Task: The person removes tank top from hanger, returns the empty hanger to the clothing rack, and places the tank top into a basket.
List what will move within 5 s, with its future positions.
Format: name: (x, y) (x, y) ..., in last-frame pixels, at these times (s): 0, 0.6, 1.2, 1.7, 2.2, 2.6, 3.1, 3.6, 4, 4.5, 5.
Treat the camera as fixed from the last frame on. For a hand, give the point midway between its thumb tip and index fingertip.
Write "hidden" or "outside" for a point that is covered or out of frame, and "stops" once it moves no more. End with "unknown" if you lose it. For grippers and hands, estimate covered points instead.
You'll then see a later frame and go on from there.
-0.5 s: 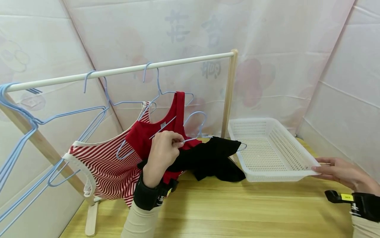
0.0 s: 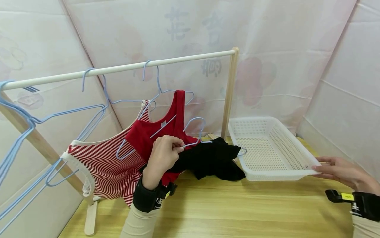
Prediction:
light blue wire hanger: (198, 145) (198, 146) (196, 149) (197, 150) (196, 149) (197, 151) (196, 151) (195, 151) (192, 150) (189, 149) (184, 147)
left hand: (185, 149) (183, 153) (181, 154) (181, 152) (180, 153) (181, 154) (181, 154) (180, 153) (177, 153) (172, 152) (168, 151)
right hand: (320, 165) (320, 165) (321, 165) (322, 143) (263, 148) (243, 154) (230, 157) (232, 159) (234, 158) (238, 156) (242, 154)

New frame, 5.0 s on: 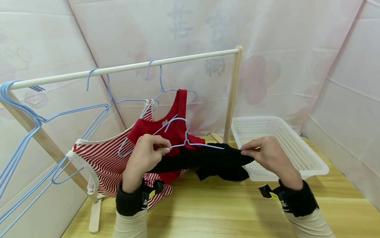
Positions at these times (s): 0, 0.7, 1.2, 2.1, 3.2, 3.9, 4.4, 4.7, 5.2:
light blue wire hanger: (186, 147) (184, 145) (181, 143) (175, 140) (170, 138) (169, 134) (169, 134) (169, 134) (163, 131)
left hand: (171, 150) (169, 149) (166, 148) (160, 146) (155, 145) (155, 141) (153, 139) (153, 138) (151, 141)
right hand: (245, 154) (253, 151) (259, 150) (263, 150) (264, 151) (254, 156) (255, 159) (260, 156) (259, 158)

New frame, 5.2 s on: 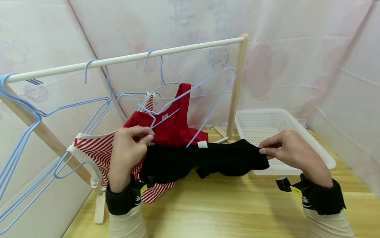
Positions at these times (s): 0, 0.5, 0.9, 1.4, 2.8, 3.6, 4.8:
black tank top: (203, 157) (203, 160) (203, 163) (204, 166) (203, 169) (202, 180) (205, 183)
light blue wire hanger: (164, 125) (181, 128) (188, 131) (196, 135) (192, 126) (197, 130) (198, 134)
left hand: (153, 135) (166, 136) (174, 137) (182, 138) (181, 135) (183, 138) (187, 140)
right hand: (264, 152) (256, 154) (250, 156) (241, 160) (234, 174) (239, 185) (305, 151)

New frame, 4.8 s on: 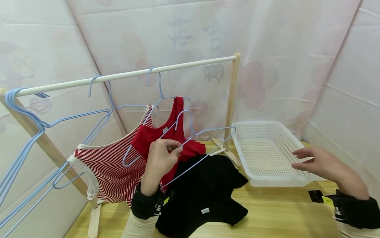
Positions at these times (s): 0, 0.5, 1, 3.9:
right hand: (299, 160) (320, 158) (322, 165) unknown

